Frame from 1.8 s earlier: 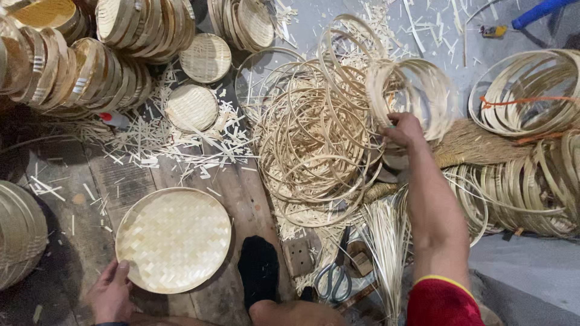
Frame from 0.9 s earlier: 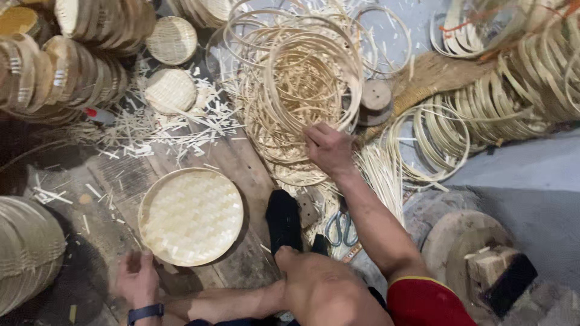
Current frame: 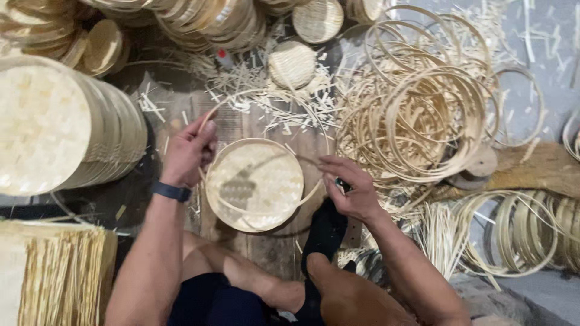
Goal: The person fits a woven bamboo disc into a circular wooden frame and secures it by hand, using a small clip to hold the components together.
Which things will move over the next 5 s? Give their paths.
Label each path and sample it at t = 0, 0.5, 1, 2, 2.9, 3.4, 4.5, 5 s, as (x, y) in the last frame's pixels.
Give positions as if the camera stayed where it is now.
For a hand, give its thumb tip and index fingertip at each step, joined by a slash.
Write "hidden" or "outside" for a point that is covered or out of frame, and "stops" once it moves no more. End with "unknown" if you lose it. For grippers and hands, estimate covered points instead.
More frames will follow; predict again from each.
thin bamboo hoop: (266, 152) (252, 183) (241, 193) (241, 185) (239, 185) (242, 189) stops
small green clip: (342, 185) (269, 150) (247, 168) (231, 154) (232, 156) (236, 156) (232, 152) (231, 150)
left hand: (212, 123)/(216, 113) (174, 133)/(221, 140) (215, 159)/(215, 151) (214, 155)/(210, 149) (217, 151)/(215, 144) (215, 151)/(213, 148) (200, 141)/(204, 141) (221, 157)/(221, 151)
right hand: (327, 179)/(321, 167) (292, 147)/(296, 133) (284, 169)/(285, 165) (278, 162)/(273, 152) (281, 168)/(272, 154) (283, 170)/(275, 154) (284, 167)/(272, 151) (281, 165)/(273, 151)

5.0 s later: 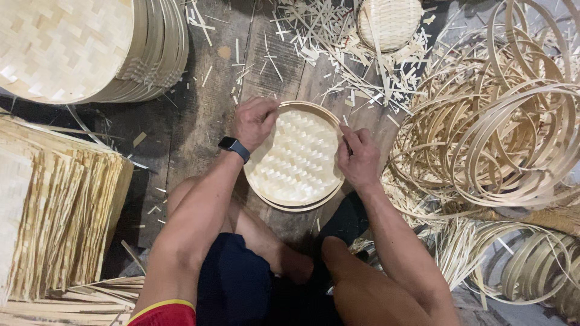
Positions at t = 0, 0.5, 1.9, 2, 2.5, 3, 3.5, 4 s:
round woven bamboo tray: (295, 154) (295, 154) (297, 134) (297, 133) (299, 131) (294, 125) (304, 110) (304, 111)
thin bamboo hoop: (295, 158) (296, 154) (297, 134) (297, 133) (297, 131) (293, 125) (303, 111) (304, 111)
small green clip: (349, 149) (336, 100) (270, 63) stops
left hand: (275, 112)/(277, 104) (286, 105)/(286, 106) (263, 180)/(258, 171) (260, 177)/(263, 168) (265, 172)/(268, 164) (272, 177)/(265, 170) (269, 169)/(264, 156) (270, 160)/(272, 155)
right hand: (343, 144)/(342, 126) (325, 107)/(324, 93) (313, 188)/(314, 182) (314, 189)/(313, 184) (314, 179)/(315, 178) (305, 183)/(298, 176) (339, 170)/(326, 159) (309, 170)/(314, 165)

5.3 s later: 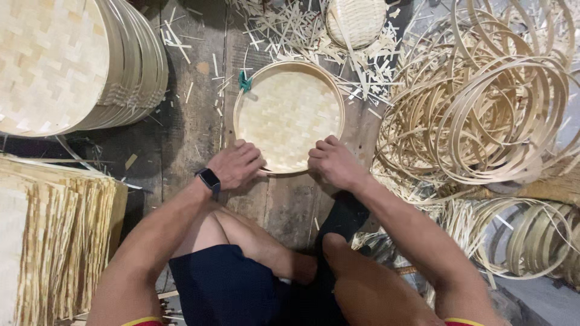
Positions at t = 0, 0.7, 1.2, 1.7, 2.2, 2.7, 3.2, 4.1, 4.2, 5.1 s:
left hand: (263, 176)/(262, 160) (279, 172)/(267, 162) (281, 170)/(267, 162) (282, 168)/(270, 160) (276, 166)/(270, 155) (271, 167)/(272, 157) (276, 166)/(272, 154) (263, 166)/(266, 158) (265, 165)/(264, 159) (264, 160)/(267, 157)
right hand: (317, 173)/(316, 170) (317, 69)/(321, 65) (282, 67)/(297, 58) (316, 68)/(331, 71) (277, 179)/(283, 162) (277, 170)/(289, 171) (287, 170)/(290, 167) (296, 168)/(295, 163) (295, 169)/(297, 162) (295, 166)/(300, 154)

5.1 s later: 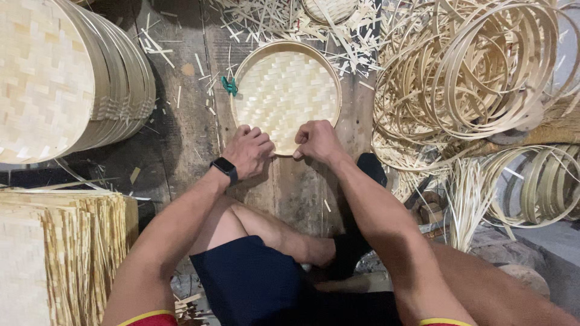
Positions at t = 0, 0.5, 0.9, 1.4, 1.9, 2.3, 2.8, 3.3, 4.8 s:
small green clip: (229, 86) (229, 86) (223, 66) stops
left hand: (265, 154)/(268, 150) (261, 154)/(255, 144) (258, 154)/(255, 144) (258, 159)/(262, 146) (246, 146)/(253, 139) (250, 151)/(262, 141) (251, 152)/(262, 141) (281, 156)/(282, 144) (259, 151)/(259, 144)
right hand: (296, 155)/(300, 142) (284, 142)/(277, 134) (239, 78)/(238, 74) (283, 156)/(277, 147) (293, 152)/(283, 146) (286, 151)/(282, 146) (286, 150)/(286, 147) (275, 164)/(279, 133) (274, 152)/(282, 151)

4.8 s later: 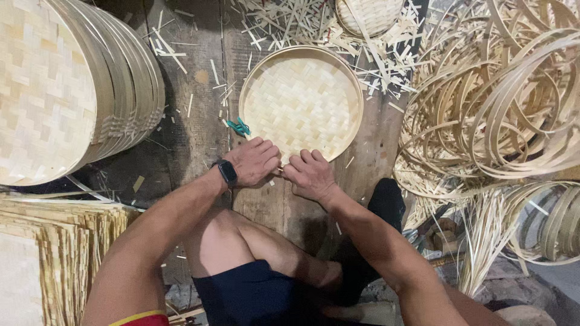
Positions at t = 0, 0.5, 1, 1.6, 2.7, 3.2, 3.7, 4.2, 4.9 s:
round woven bamboo tray: (301, 107) (299, 107) (302, 108) (299, 109) (306, 123) (314, 138) stops
thin bamboo hoop: (301, 108) (300, 107) (302, 109) (298, 109) (309, 122) (314, 124) (307, 25) outside hidden
small green clip: (238, 128) (238, 128) (238, 128) (238, 128) (224, 139) (449, 137) (575, 175) outside hidden
left hand: (271, 169)/(271, 161) (274, 171)/(275, 161) (272, 169)/(272, 160) (272, 170)/(272, 161) (277, 180)/(279, 175) (290, 192)/(288, 186) outside (284, 135)/(283, 124) (259, 125)/(231, 117)
right hand: (286, 172)/(295, 173) (291, 175)/(296, 171) (291, 172)/(294, 173) (286, 175)/(292, 172) (240, 132)/(234, 124) (425, 122)/(432, 116) (539, 138)/(542, 136) outside outside

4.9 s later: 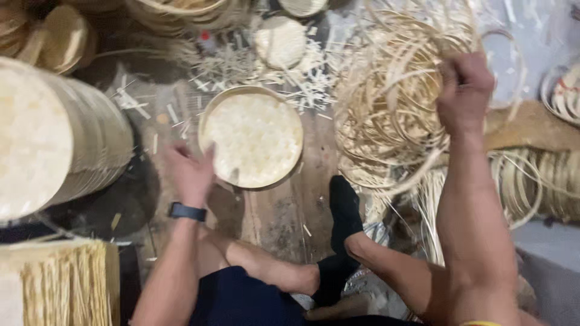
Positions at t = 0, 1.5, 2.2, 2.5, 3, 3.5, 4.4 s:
round woven bamboo tray: (251, 137) (251, 137) (251, 137) (241, 147) (240, 148) (245, 146) (236, 138)
thin bamboo hoop: (408, 101) (257, 164) (256, 164) (250, 153) (246, 149) (248, 147) (242, 139)
small green clip: hidden (269, 97) (255, 110) (247, 99) stops
left hand: (212, 150)/(188, 149) (232, 126)/(231, 120) (230, 122)/(230, 116) (234, 151)/(229, 143) (228, 203)/(225, 194) (234, 195)/(229, 190) (227, 191)/(227, 184)
right hand: (448, 70)/(443, 62) (256, 101)/(260, 91) (254, 122)/(256, 102) (276, 202)/(274, 188) (267, 197)/(273, 187) (274, 192)/(276, 185) (278, 186)/(276, 178)

